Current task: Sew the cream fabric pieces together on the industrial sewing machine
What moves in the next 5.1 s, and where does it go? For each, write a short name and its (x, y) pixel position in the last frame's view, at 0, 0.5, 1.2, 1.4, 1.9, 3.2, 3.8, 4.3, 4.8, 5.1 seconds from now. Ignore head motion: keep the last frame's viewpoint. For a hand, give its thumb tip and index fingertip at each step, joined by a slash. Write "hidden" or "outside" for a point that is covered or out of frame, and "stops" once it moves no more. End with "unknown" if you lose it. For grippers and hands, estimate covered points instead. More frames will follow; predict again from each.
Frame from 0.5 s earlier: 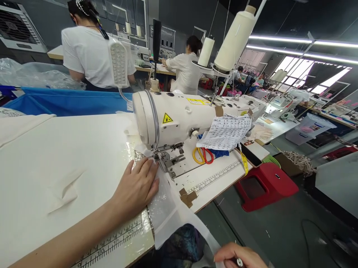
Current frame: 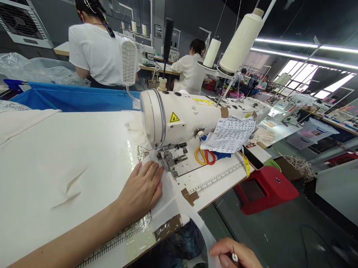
wooden-handled awl: hidden (220, 239) (202, 218) (198, 217) (192, 219) (188, 217) (208, 228) (179, 196) (166, 171) (167, 170)
sheer cream fabric piece: (171, 201) (175, 194) (174, 190) (175, 192) (169, 198) (171, 195) (169, 195) (173, 193) (160, 191) (161, 192)
left hand: (161, 180)/(164, 169) (161, 182)/(164, 170) (162, 181)/(164, 170) (161, 178)/(163, 168) (157, 177)/(160, 165) (160, 180)/(164, 170) (151, 165)/(157, 167) (157, 165)/(157, 166) stops

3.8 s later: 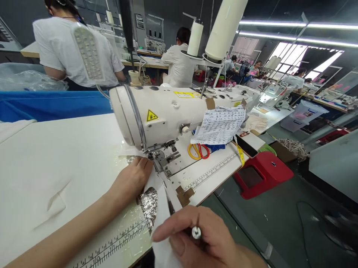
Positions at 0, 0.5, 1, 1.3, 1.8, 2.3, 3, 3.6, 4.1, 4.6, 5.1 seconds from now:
wooden-handled awl: (196, 232) (171, 196) (159, 172) (159, 171) (163, 206) (159, 171) (158, 172) (159, 172) (172, 202) (195, 250) (198, 239)
sheer cream fabric piece: (160, 197) (166, 194) (153, 193) (154, 194) (156, 182) (154, 193) (153, 192) (154, 191) (164, 207) (176, 226) (178, 228)
left hand: (142, 168)/(150, 169) (148, 167)/(149, 168) (147, 166)/(148, 167) (147, 166)/(148, 166) (148, 166)/(148, 167) (149, 166)/(148, 168) (150, 165)/(150, 166) (150, 164)/(148, 166) (144, 172)/(155, 170) (143, 181)/(155, 169) (140, 181)/(155, 169)
right hand: (169, 242)/(145, 241) (175, 200)/(167, 197) (163, 186)/(159, 178) (164, 185)/(159, 179) (160, 210)/(144, 207) (165, 183)/(160, 177) (164, 182)/(160, 176) (164, 183)/(161, 177) (177, 210)/(167, 204) (196, 256)/(180, 247) (191, 241)/(182, 244)

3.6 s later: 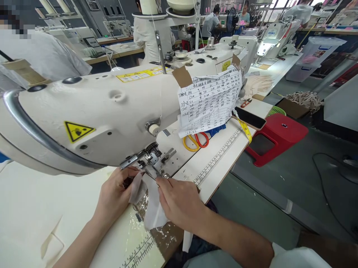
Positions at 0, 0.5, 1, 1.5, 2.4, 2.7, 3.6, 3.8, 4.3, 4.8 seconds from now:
wooden-handled awl: (153, 179) (174, 210) (212, 255) (212, 246) (193, 213) (187, 211) (163, 195) (155, 199) (146, 246) (155, 181)
sheer cream fabric piece: (153, 203) (166, 218) (185, 234) (188, 237) (177, 231) (171, 228) (158, 222) (153, 223) (146, 235) (147, 199)
left hand: (139, 174)/(139, 177) (135, 186)/(148, 179) (137, 195)/(149, 176) (135, 196)/(149, 176) (133, 188)/(146, 176) (134, 187)/(146, 177) (138, 188)/(146, 179) (138, 186)/(145, 174) (137, 175)/(143, 177) (136, 172)/(140, 174)
right hand: (162, 189)/(158, 183) (182, 217)/(170, 214) (214, 262)/(194, 255) (203, 254)/(196, 250) (187, 220)/(182, 223) (182, 219)/(175, 219) (164, 200)/(156, 200) (160, 206)/(149, 202) (151, 242)/(135, 234) (161, 189)/(155, 180)

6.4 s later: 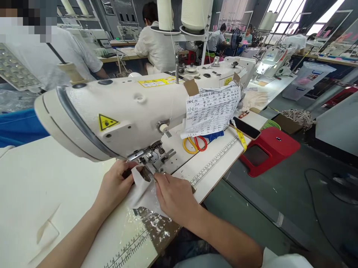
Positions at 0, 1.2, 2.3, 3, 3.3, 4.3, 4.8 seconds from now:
wooden-handled awl: (153, 176) (182, 217) (168, 199) (160, 193) (168, 199) (185, 191) (186, 190)
sheer cream fabric piece: (144, 193) (160, 221) (157, 204) (143, 207) (145, 204) (118, 178) (114, 176)
left hand: (139, 167)/(139, 169) (145, 189)/(149, 172) (150, 198)/(154, 180) (131, 185)/(143, 171) (148, 192)/(151, 176) (152, 195)/(153, 177) (152, 195)/(153, 177)
right hand: (157, 186)/(155, 179) (189, 223)/(177, 216) (176, 204)/(166, 200) (165, 202)/(158, 198) (173, 205)/(164, 203) (183, 194)/(177, 193) (182, 195)/(176, 188)

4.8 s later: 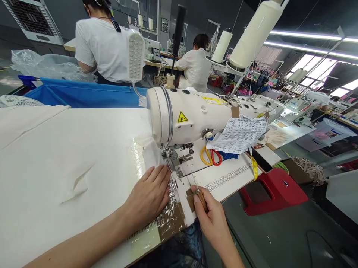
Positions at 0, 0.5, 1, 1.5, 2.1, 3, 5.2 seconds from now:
wooden-handled awl: (199, 194) (183, 198) (166, 183) (166, 172) (165, 194) (161, 223) hidden
sheer cream fabric piece: (153, 158) (148, 148) (148, 147) (146, 144) (143, 141) stops
sheer cream fabric piece: (79, 185) (79, 185) (79, 185) (79, 185) (79, 185) outside (175, 211)
left hand: (169, 186)/(172, 172) (164, 177)/(167, 165) (160, 175)/(167, 165) (159, 172)/(165, 162) (110, 212)/(123, 189) unknown
right hand: (196, 196)/(190, 188) (180, 197)/(171, 190) (169, 188)/(164, 182) (170, 189)/(165, 173) (168, 206)/(163, 186) (151, 232)/(141, 220) unknown

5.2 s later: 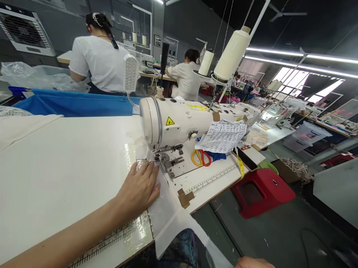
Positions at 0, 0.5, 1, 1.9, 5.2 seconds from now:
wooden-handled awl: hidden hidden (226, 257) (201, 228) hidden
sheer cream fabric piece: (168, 212) (169, 204) (170, 196) (173, 197) (167, 190)

